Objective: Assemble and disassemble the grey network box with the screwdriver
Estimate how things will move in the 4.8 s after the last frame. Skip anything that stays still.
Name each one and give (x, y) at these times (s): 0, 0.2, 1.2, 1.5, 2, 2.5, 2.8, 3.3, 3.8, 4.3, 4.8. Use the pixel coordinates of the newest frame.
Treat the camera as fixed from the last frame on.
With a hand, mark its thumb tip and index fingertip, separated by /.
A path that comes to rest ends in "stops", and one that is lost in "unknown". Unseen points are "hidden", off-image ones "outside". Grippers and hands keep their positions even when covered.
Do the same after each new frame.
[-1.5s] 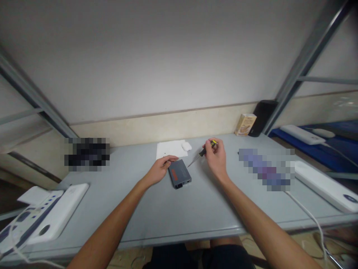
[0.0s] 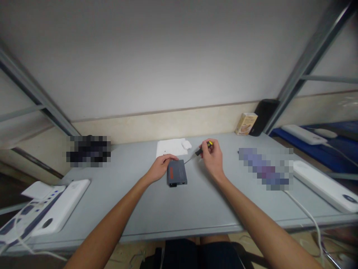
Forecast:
left hand: (171, 158)/(178, 161) (171, 158)/(178, 161) (161, 153)/(163, 152) (160, 153)/(162, 151) (179, 165)/(183, 160) (179, 169)/(185, 163) (182, 170)/(186, 165) (167, 154)/(169, 153) (159, 152)/(162, 150) (157, 155)/(160, 155) (157, 153)/(162, 150)
right hand: (204, 142)/(205, 143) (204, 142)/(205, 142) (210, 139)/(210, 141) (208, 141)/(207, 143) (203, 142)/(202, 148) (202, 142)/(202, 149) (209, 139)/(207, 145) stops

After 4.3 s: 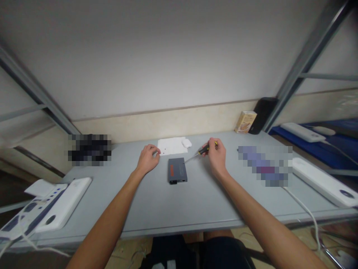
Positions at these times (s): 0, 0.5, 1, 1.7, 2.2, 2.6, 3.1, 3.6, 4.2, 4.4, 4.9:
black and yellow screwdriver: (203, 149) (204, 150) (207, 156) (204, 168) (207, 168) (225, 159) (202, 147) (201, 147) (194, 147) (192, 143) (192, 144)
grey network box body with circuit board: (177, 172) (177, 172) (178, 172) (181, 167) (181, 165) (181, 164) (182, 164) stops
grey network box cover: (177, 169) (177, 169) (178, 169) (182, 164) (187, 162) (204, 154) (201, 156) stops
left hand: (157, 154)/(161, 154) (157, 151)/(162, 149) (179, 168)/(180, 158) (177, 176)/(177, 163) (180, 174)/(181, 156) (176, 171)/(182, 156) (184, 170)/(186, 156) stops
right hand: (211, 137)/(208, 143) (211, 137)/(208, 143) (207, 139)/(206, 142) (187, 163)/(193, 159) (190, 160)/(197, 156) (211, 147)/(216, 145) (200, 143)/(208, 139) (198, 145)/(205, 141) (192, 141)/(193, 143) (191, 134)/(190, 140) (193, 134)/(191, 140)

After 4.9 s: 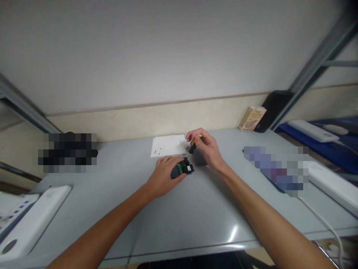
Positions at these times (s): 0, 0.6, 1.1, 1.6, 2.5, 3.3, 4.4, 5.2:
left hand: (184, 174)/(185, 161) (184, 174)/(186, 157) (184, 174)/(187, 158) (184, 174)/(182, 167) stops
right hand: (195, 135)/(192, 141) (195, 137)/(191, 142) (197, 136)/(193, 137) (196, 136)/(191, 135) (200, 133)/(193, 133) (193, 139)/(186, 133) (196, 137)/(192, 138) (194, 138)/(192, 135)

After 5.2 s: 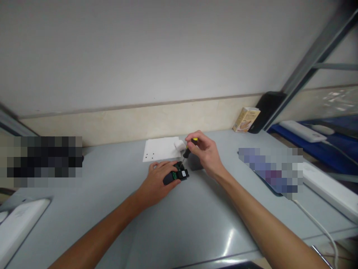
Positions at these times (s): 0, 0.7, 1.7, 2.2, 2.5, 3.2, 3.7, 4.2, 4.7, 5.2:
right hand: (188, 142)/(186, 139) (191, 139)/(187, 138) (194, 137)/(187, 133) (192, 138)/(187, 138) (195, 135)/(188, 135) (192, 139)/(189, 135) (190, 141)/(185, 134) (188, 141)/(188, 140) (186, 147)/(182, 143) (184, 151)/(177, 148)

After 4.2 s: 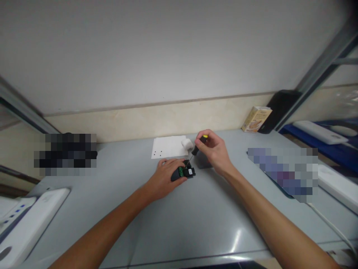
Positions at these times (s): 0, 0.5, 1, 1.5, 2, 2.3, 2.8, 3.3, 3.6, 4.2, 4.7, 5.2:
right hand: (196, 139)/(196, 138) (194, 145)/(190, 141) (193, 148)/(186, 145) (195, 145)/(193, 142) (196, 144)/(193, 141) (196, 143)/(194, 142) (198, 142)/(192, 137) (200, 140)/(193, 137) (199, 140)/(192, 137) (196, 142)/(193, 138) (200, 140)/(194, 137) (197, 140)/(195, 141)

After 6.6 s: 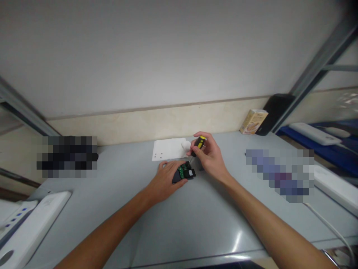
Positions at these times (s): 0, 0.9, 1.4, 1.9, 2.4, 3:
left hand: (185, 179)/(187, 163) (186, 179)/(187, 163) (186, 179)/(187, 164) (186, 179)/(187, 164) (186, 179)/(187, 165) (177, 164)/(178, 166)
right hand: (192, 147)/(195, 137) (191, 148)/(194, 140) (192, 148)/(195, 141) (192, 148)/(196, 141) (193, 147)/(197, 141) (203, 138)/(209, 133)

